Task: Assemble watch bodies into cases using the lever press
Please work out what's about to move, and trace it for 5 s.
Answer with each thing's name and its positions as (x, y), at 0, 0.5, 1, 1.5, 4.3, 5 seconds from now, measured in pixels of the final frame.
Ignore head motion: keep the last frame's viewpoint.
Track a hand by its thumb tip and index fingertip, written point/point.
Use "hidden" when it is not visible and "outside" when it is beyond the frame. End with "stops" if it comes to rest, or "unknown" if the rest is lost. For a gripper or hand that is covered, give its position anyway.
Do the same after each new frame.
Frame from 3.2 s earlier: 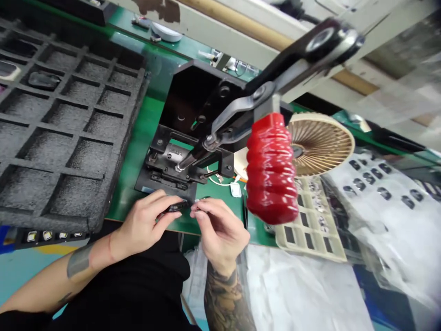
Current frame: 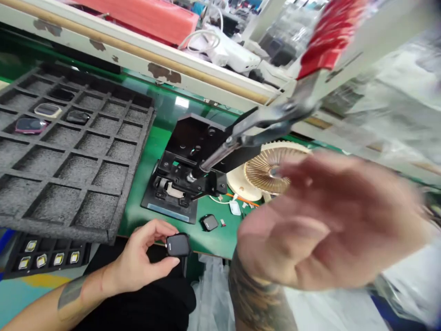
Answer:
black watch body: (178, 245) (161, 219) (166, 200) hidden hidden hidden
cream watch body: (174, 190) (183, 207) (194, 227) (197, 227) (94, 214) (94, 214)
black watch body: (77, 117) (77, 117) (77, 117) (77, 117) (188, 226) (178, 218)
black tweezers: (247, 236) (247, 236) (247, 236) (247, 236) hidden (212, 242)
left hand: (175, 259)/(171, 238) (154, 226)/(163, 206) (169, 209)/(179, 195) (177, 215)/(183, 196) (193, 233)/(191, 231) (182, 222)/(183, 207)

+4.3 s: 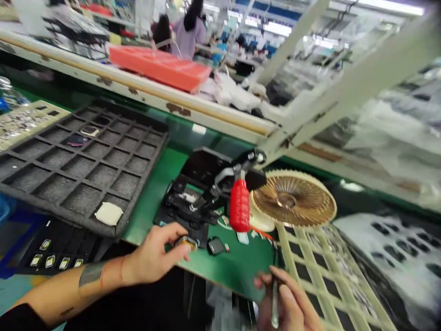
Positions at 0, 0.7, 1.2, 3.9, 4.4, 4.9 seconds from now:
black watch body: (187, 243) (179, 234) (178, 233) (170, 228) (173, 235) (186, 249)
black tweezers: hidden (211, 269) (214, 267) (192, 252) (306, 260) (266, 265)
thin white square ring: hidden hidden hidden (148, 291) (261, 274) hidden
left hand: (191, 251)/(191, 251) (182, 238)/(185, 225) (182, 237)/(185, 222) (181, 225)/(183, 226) (175, 232)/(179, 231) (185, 247)/(179, 238)

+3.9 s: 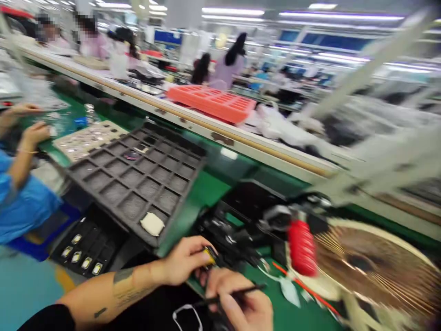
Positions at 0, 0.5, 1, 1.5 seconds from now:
black watch body: (208, 257) (207, 265) (220, 287) (217, 274)
black tweezers: (231, 294) outside outside outside
thin white square ring: (187, 318) outside hidden hidden
left hand: (222, 258)/(219, 259) (212, 263)/(214, 264) (224, 285)/(214, 272) (222, 274)/(219, 267)
right hand: (224, 302)/(217, 306) outside outside/(332, 325) (279, 328)/(268, 313)

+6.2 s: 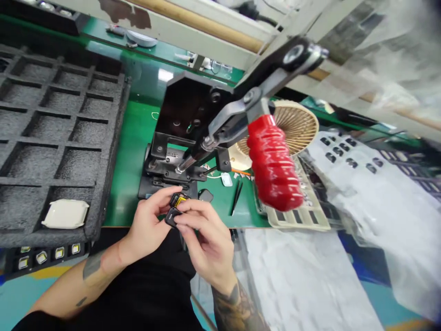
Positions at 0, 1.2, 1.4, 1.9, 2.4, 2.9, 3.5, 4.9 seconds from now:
red-handled press lever: (274, 164) (274, 164) (274, 164) (258, 162) outside outside stops
black watch body: hidden hidden hidden hidden hidden hidden (202, 197) (78, 162)
black watch body: (179, 200) (184, 210) (182, 214) (173, 205) (161, 197) (164, 208) hidden hidden
black watch cover: (173, 217) (184, 208) (182, 211) (173, 204) (161, 196) (164, 207) hidden hidden
left hand: (181, 214)/(182, 190) (177, 211)/(188, 203) (177, 213)/(186, 205) (172, 196)/(177, 182) (173, 209)/(161, 188) (158, 213)/(167, 192) (167, 192)/(175, 181) outside/(23, 139)
right hand: (180, 224)/(172, 216) (191, 213)/(188, 209) (189, 214)/(186, 210) (239, 206)/(248, 182) unknown

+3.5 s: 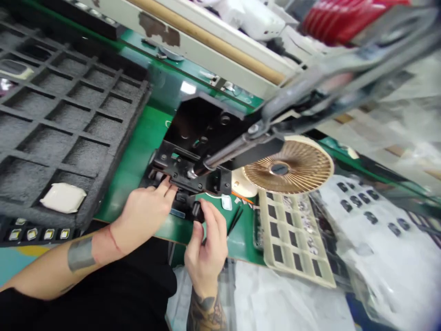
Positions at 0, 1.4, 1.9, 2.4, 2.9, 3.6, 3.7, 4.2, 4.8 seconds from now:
black watch body: (198, 212) (90, 151) stops
black tweezers: (235, 219) (235, 219) (235, 219) (235, 219) (235, 219) (235, 219) (235, 219) (242, 233) (252, 253)
black watch with white label: (202, 213) (202, 213) (202, 213) (205, 219) (180, 229) (118, 231) (148, 264) (207, 224) (209, 222)
purple watch body: (3, 86) hidden hidden (151, 240) (157, 206) (154, 207) (153, 207) (170, 213) (166, 216)
left hand: (165, 198)/(175, 189) (26, 114)/(49, 121) unknown

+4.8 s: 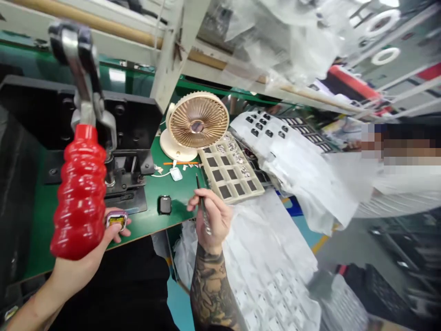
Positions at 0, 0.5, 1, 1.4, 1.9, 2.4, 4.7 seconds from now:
black tweezers: (203, 205) (151, 229) (152, 212) (155, 212) (155, 222) (164, 231) (195, 197)
purple watch body: (116, 221) (115, 215) (116, 215) (117, 215) (114, 214) (111, 211) (136, 224)
left hand: (122, 221)/(122, 211) (124, 216)/(125, 210) (124, 219)/(126, 208) (124, 219)/(125, 205) (122, 219)/(123, 201) (116, 212)/(118, 196) (142, 226)/(141, 216)
right hand: (199, 198)/(189, 190) (143, 222)/(138, 218) (144, 215)/(141, 211) (148, 215)/(144, 211) (142, 220)/(138, 215) (153, 232)/(151, 222) (259, 157)/(255, 161)

